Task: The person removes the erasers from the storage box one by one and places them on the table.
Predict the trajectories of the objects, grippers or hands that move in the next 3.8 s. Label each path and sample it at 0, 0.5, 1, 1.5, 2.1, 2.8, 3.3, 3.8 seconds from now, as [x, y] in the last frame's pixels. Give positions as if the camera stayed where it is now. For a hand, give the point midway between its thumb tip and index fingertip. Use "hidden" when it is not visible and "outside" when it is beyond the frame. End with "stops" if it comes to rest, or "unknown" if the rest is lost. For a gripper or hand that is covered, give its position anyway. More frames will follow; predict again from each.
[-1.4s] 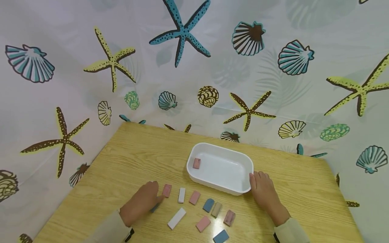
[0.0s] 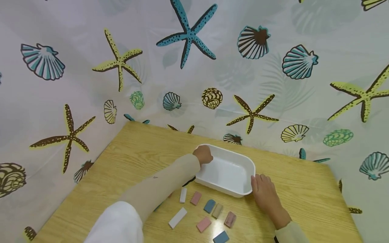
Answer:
pink eraser: hidden hidden hidden hidden [221, 166] [212, 169] [180, 181] hidden
left hand: [210, 157] [210, 161] [209, 160] [212, 165] [227, 166] [218, 171] [187, 182] unknown

